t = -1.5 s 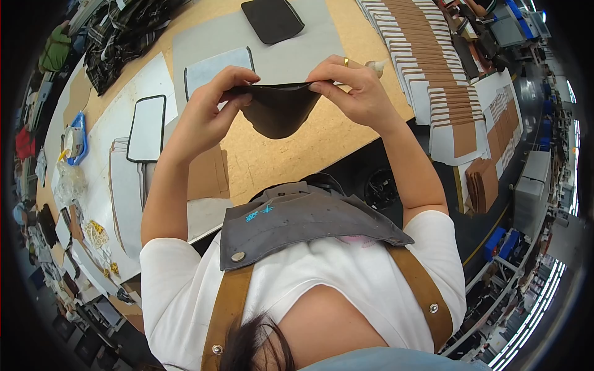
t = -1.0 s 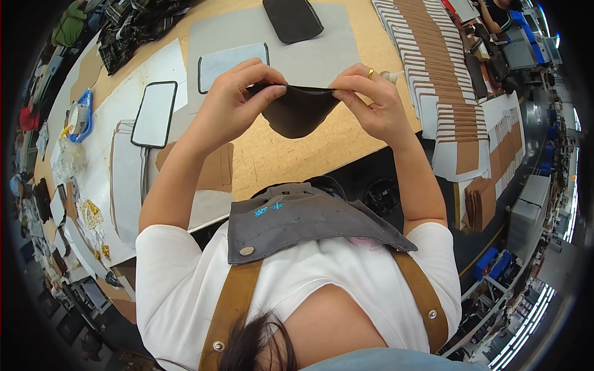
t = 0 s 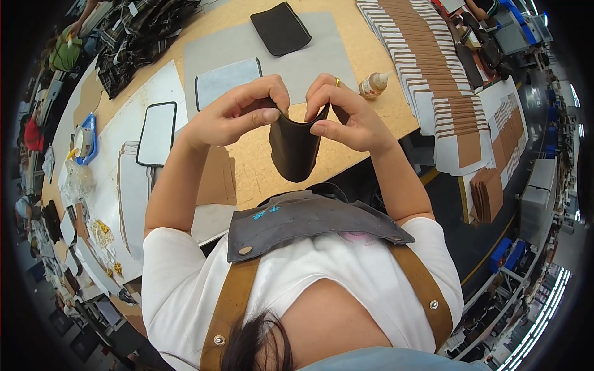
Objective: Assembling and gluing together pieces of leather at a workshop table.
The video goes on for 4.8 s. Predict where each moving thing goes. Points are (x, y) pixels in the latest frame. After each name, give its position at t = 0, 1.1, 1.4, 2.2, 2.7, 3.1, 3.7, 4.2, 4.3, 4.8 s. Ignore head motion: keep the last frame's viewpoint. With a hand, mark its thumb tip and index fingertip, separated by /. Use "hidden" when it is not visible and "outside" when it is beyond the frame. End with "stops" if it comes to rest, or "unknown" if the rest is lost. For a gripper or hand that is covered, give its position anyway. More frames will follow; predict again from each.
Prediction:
black leather pouch: (295, 148) (282, 144) (282, 144) (265, 142) (263, 137) (270, 129) (297, 97) (297, 113) (297, 110) (330, 8)
left hand: (278, 116)/(278, 119) (294, 127)/(292, 119) (297, 126)/(290, 116) (288, 121)/(285, 116) (281, 109)/(279, 104) (288, 110)/(286, 108) (224, 79)/(235, 70) (286, 136)/(284, 129) (291, 138)/(288, 129) (254, 92)/(253, 81)
right hand: (311, 133)/(314, 120) (306, 130)/(312, 124) (310, 123)/(317, 118) (306, 120)/(310, 116) (306, 119)/(308, 111) (297, 111)/(300, 109) (320, 114)/(319, 114) (320, 126)/(327, 119) (316, 122)/(320, 116) (342, 25)/(344, 21)

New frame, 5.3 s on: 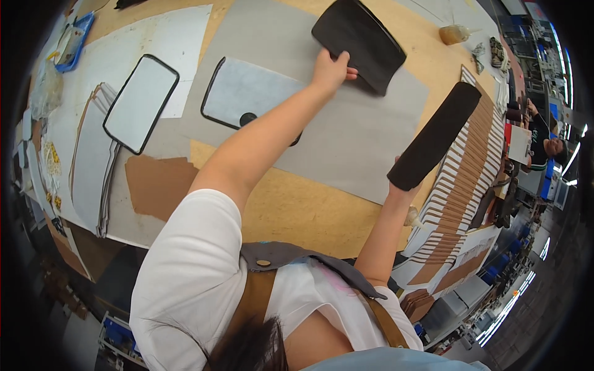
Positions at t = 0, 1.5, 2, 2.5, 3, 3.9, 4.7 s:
black leather pouch: (435, 135) (363, 89) stops
black leather pouch: (362, 43) (319, 60) stops
black leather panel with pale blue backing and round patch: (249, 96) (337, 204) (335, 283) (332, 262) (297, 313) (315, 316) (315, 319)
white-backed leather panel with black border: (141, 103) (150, 102) (280, 282) stops
left hand: (351, 55)/(346, 56) (139, 104)/(141, 91) (319, 200)/(340, 197) (326, 233)/(321, 227) (326, 273)/(330, 261) (324, 282)/(313, 272) (321, 284)/(310, 276)
right hand: (419, 156)/(418, 144) (372, 199)/(378, 180) (337, 284)/(327, 280) (328, 285)/(321, 282) (342, 282)/(345, 279) (349, 282)/(347, 275) (334, 281)/(336, 280)

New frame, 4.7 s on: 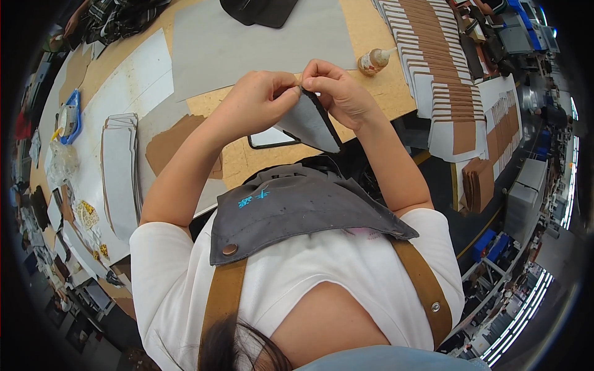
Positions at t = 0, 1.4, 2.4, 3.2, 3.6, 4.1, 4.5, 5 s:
black leather panel with pale blue backing and round patch: (308, 121) (329, 121) (355, 107) (354, 119) (300, 134) (287, 122) stops
white-backed leather panel with black border: (273, 138) (276, 117) (290, 120) (286, 150) stops
left hand: (297, 91)/(291, 102) (262, 153)/(262, 133) (275, 109)/(277, 86) (290, 128)/(299, 146) (253, 130)/(258, 128) (247, 128)/(241, 123) (252, 128)/(248, 121) (254, 126)/(251, 116)
right hand: (304, 81)/(309, 84) (347, 145)/(330, 132) (388, 113)/(381, 102) (378, 120)/(374, 109) (314, 113)/(310, 109) (294, 101)/(295, 101) (297, 99)/(298, 99) (300, 99)/(301, 100)

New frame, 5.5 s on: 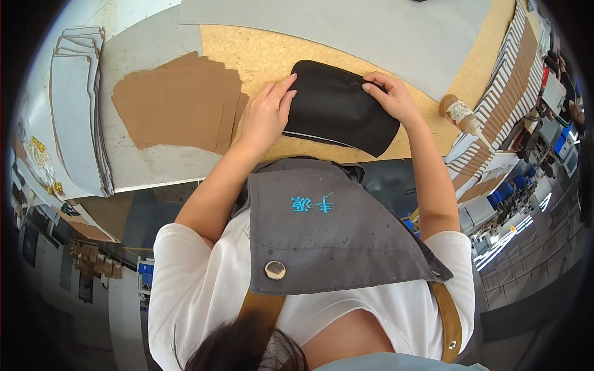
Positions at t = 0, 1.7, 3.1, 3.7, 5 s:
left hand: (292, 94)/(295, 77) (287, 93)/(296, 79) (320, 112)/(334, 84) (322, 103)/(342, 79) (346, 103)/(362, 90)
right hand: (364, 87)/(363, 85) (362, 87)/(361, 85) (349, 81)/(354, 83) (375, 99)/(373, 97) (375, 106)/(370, 111)

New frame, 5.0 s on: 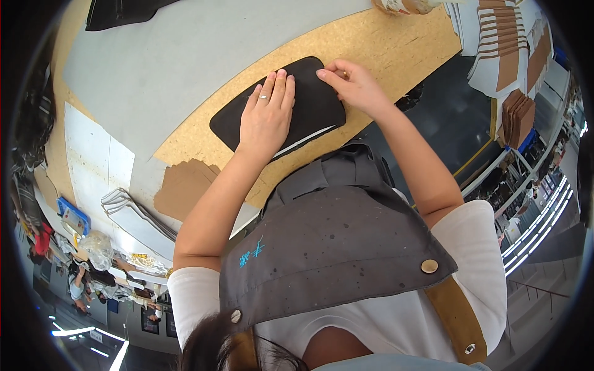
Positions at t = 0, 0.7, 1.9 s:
left hand: (290, 99)/(290, 76) (294, 94)/(298, 66) unknown
right hand: (318, 76)/(325, 81) (315, 71)/(321, 79) (318, 90)/(323, 102)

